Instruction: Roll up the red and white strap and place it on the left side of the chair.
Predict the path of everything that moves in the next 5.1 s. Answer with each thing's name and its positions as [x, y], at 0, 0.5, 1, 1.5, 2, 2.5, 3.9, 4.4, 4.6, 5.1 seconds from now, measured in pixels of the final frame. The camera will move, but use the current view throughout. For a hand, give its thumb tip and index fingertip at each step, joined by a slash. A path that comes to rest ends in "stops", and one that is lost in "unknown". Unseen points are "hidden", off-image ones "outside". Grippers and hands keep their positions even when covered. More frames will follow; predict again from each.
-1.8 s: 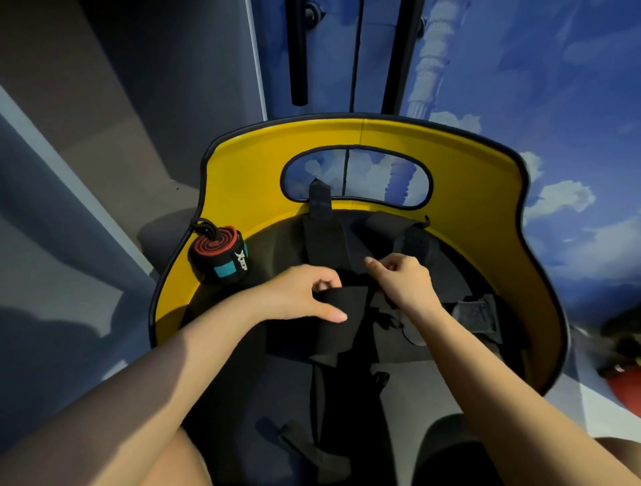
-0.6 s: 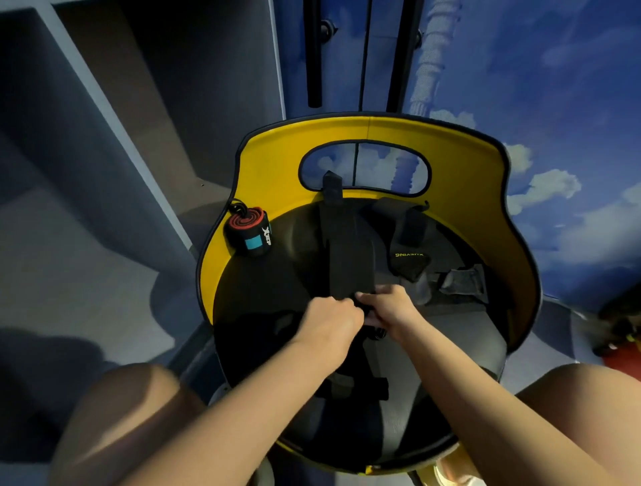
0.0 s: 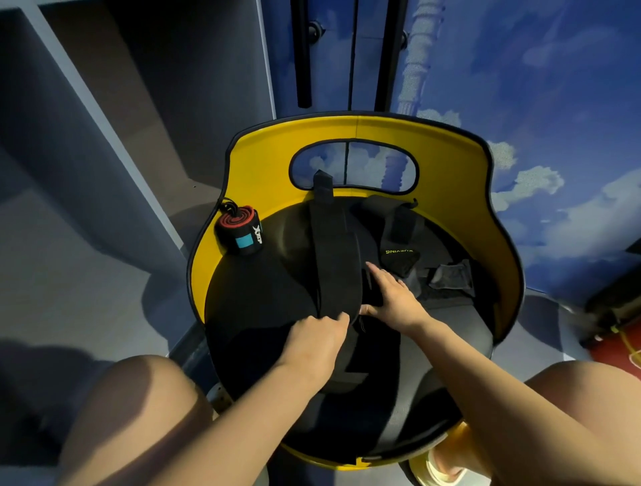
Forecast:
black wrist strap with orange label: [339, 281] [338, 284] [339, 289] [339, 302] [342, 313] [340, 323] [340, 315] [338, 314] [337, 317] [344, 317]
black strap with grey velcro tab: [441, 287] [389, 264] [441, 276] [414, 281] stops
left hand: [309, 341]/[336, 312] [317, 347]/[342, 323] [331, 355]/[346, 337] [352, 366]/[351, 349] [354, 415]/[357, 389] [349, 419]/[350, 396] [351, 411]/[348, 378] [343, 388]/[340, 375] [341, 385]/[341, 378] [339, 376]/[338, 366]
right hand: [356, 307]/[367, 262] [395, 250]/[401, 248] [388, 251]/[399, 245] [371, 352]/[378, 374] [370, 388]/[374, 378] [366, 397]/[368, 382] [357, 383]/[363, 384] [358, 401]/[358, 376] [356, 397]/[359, 378] [358, 381]/[362, 369]

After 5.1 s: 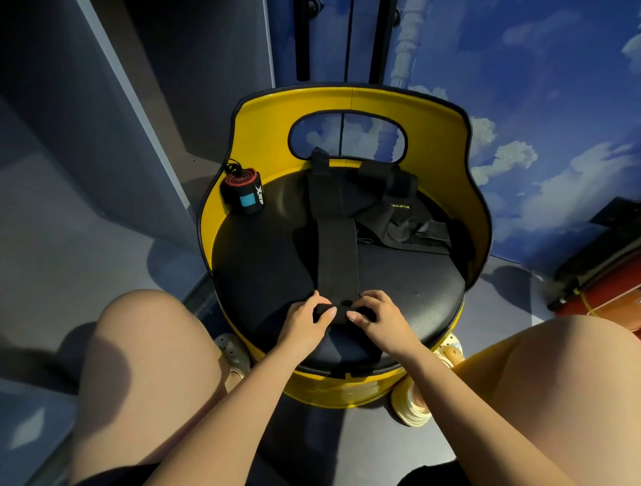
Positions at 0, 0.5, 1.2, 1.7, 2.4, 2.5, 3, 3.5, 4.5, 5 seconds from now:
black wrist strap with orange label: [338, 261] [336, 258] [333, 266] [331, 269] [329, 266] [329, 265] [329, 268] [327, 271] [328, 276] [329, 276]
left hand: [332, 307]/[331, 302] [329, 312]/[331, 290] [334, 325]/[334, 299] [330, 312]/[327, 300] [324, 301]/[321, 297] [324, 300]/[322, 297] [324, 290]/[317, 281] [326, 309]/[325, 287] [334, 308]/[332, 292] [333, 306]/[331, 293]
right hand: [349, 312]/[352, 305] [347, 301]/[353, 296] [342, 323]/[341, 303] [338, 324]/[340, 302] [338, 299]/[339, 295] [337, 302]/[340, 293] [337, 315]/[338, 288] [335, 308]/[336, 289] [341, 257]/[346, 282] [339, 266]/[351, 262]

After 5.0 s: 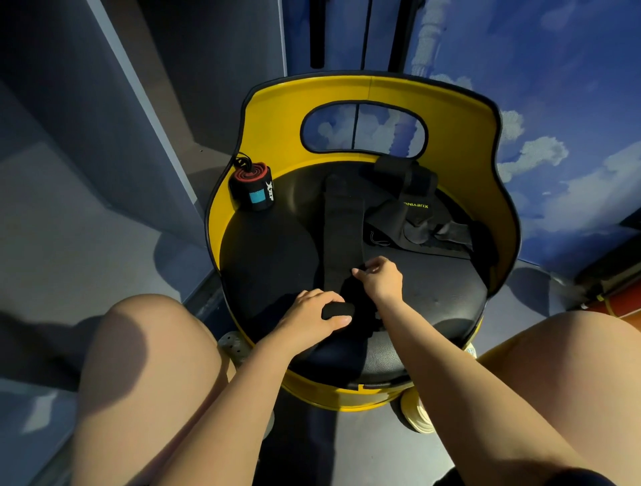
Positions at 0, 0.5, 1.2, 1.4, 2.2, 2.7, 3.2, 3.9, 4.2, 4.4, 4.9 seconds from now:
black wrist strap with orange label: [343, 281] [345, 277] [345, 298] [345, 301] [341, 285] [343, 280] [344, 284] [348, 297] stops
left hand: [347, 314]/[345, 299] [346, 298]/[342, 295] [342, 331]/[339, 297] [345, 330]/[344, 298] [343, 309]/[336, 281] [333, 282]/[330, 266] [342, 292]/[333, 270] [348, 312]/[340, 287] [350, 312]/[345, 285] [348, 318]/[345, 287] [348, 299]/[343, 283]
right hand: [353, 269]/[366, 265] [352, 326]/[350, 293] [352, 327]/[347, 299] [353, 325]/[347, 302] [355, 293]/[361, 282] [350, 312]/[354, 274] [353, 312]/[352, 275] [353, 328]/[353, 288] [356, 322]/[354, 294] [355, 313]/[355, 290] [352, 329]/[351, 283]

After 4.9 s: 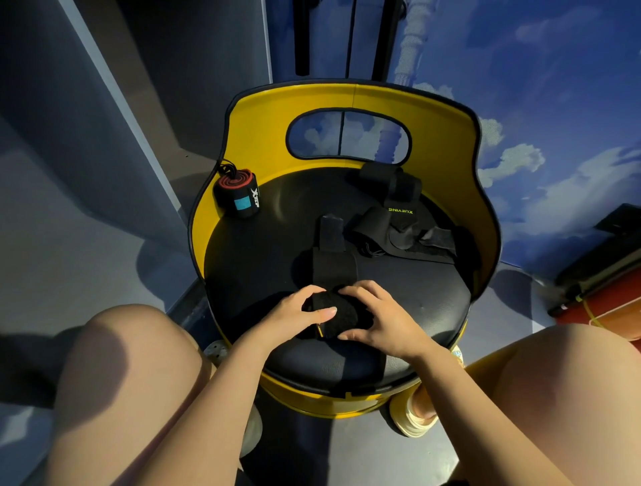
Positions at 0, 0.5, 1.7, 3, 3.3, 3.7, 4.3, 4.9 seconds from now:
black wrist strap with orange label: [337, 309] [338, 295] [345, 291] [335, 283] [335, 274] [338, 265] [332, 239] [327, 239]
left hand: [334, 307]/[329, 290] [333, 315]/[324, 279] [340, 300]/[329, 274] [328, 263]/[325, 256] [329, 261]/[323, 245] [339, 279]/[331, 234] [337, 241]/[333, 209] [326, 252]/[318, 211]
right hand: [338, 337]/[337, 290] [337, 309]/[338, 277] [341, 317]/[345, 277] [335, 293]/[344, 259] [335, 271]/[345, 247] [341, 246]/[350, 235] [336, 224]/[337, 217] [351, 235]/[354, 247]

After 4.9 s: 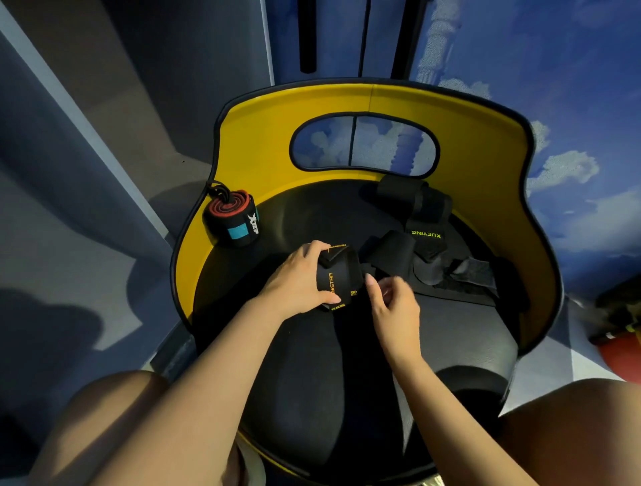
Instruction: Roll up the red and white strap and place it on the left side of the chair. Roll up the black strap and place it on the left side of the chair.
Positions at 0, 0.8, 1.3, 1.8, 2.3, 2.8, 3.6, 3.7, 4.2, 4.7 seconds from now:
black wrist strap with orange label: [339, 275] [283, 264] [236, 261] [223, 251] [227, 256] [213, 251] stops
black strap with grey velcro tab: [429, 275] [429, 275] [429, 275] [429, 275] [429, 275] [429, 275] [429, 275] [429, 275] [391, 269] [380, 268]
left hand: [339, 295]/[328, 243] [277, 292]/[261, 240] [228, 285]/[217, 219] [209, 276]/[205, 214] [184, 281]/[204, 217] [300, 260]/[314, 217] [395, 273]/[397, 242] [393, 273]/[395, 244] [362, 281]/[370, 255] [322, 295]/[343, 264]
right hand: [370, 277]/[373, 290] [290, 290]/[294, 250] [239, 280]/[247, 248] [217, 270]/[233, 241] [231, 285]/[250, 245] [325, 284]/[332, 252] [416, 273]/[416, 243] [423, 268]/[417, 242] [437, 252]/[439, 258] [441, 248]/[432, 253]

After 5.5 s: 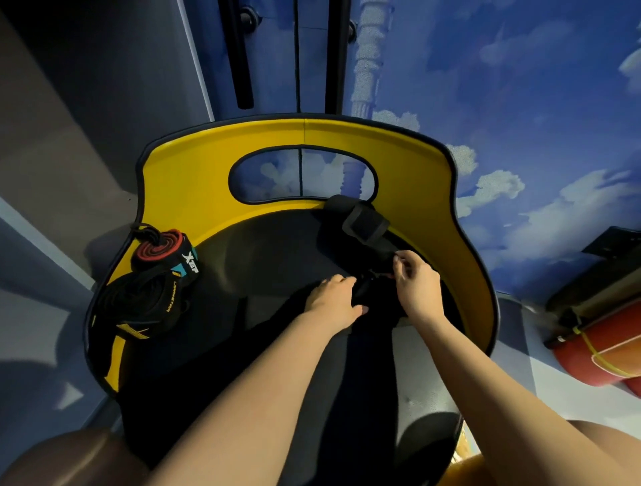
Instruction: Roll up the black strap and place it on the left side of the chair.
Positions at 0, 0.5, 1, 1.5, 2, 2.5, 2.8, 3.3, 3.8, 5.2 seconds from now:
black strap with grey velcro tab: [363, 299] [334, 317] [313, 311] [287, 320] [283, 319] [280, 305] [263, 295] [283, 293] [279, 287] [270, 282]
black strap with yellow XUEYING logo: [364, 226] [365, 229] [365, 229] [336, 247] stops
left hand: [365, 303]/[353, 275] [327, 309]/[325, 295] [295, 279]/[303, 275] [297, 278]/[308, 269] [294, 287]/[294, 271] [307, 285]/[297, 284] [269, 259]/[274, 252] [293, 246]/[301, 246] [285, 233]/[291, 239] [286, 292]/[272, 298]
right hand: [397, 258]/[393, 256] [380, 282]/[377, 285] [393, 279]/[398, 279] [313, 282]/[308, 269] [305, 267]/[300, 267] [302, 238]/[295, 246] [320, 300]/[316, 292] [331, 264]/[319, 290] [307, 248]/[304, 240] [295, 269]/[305, 271]

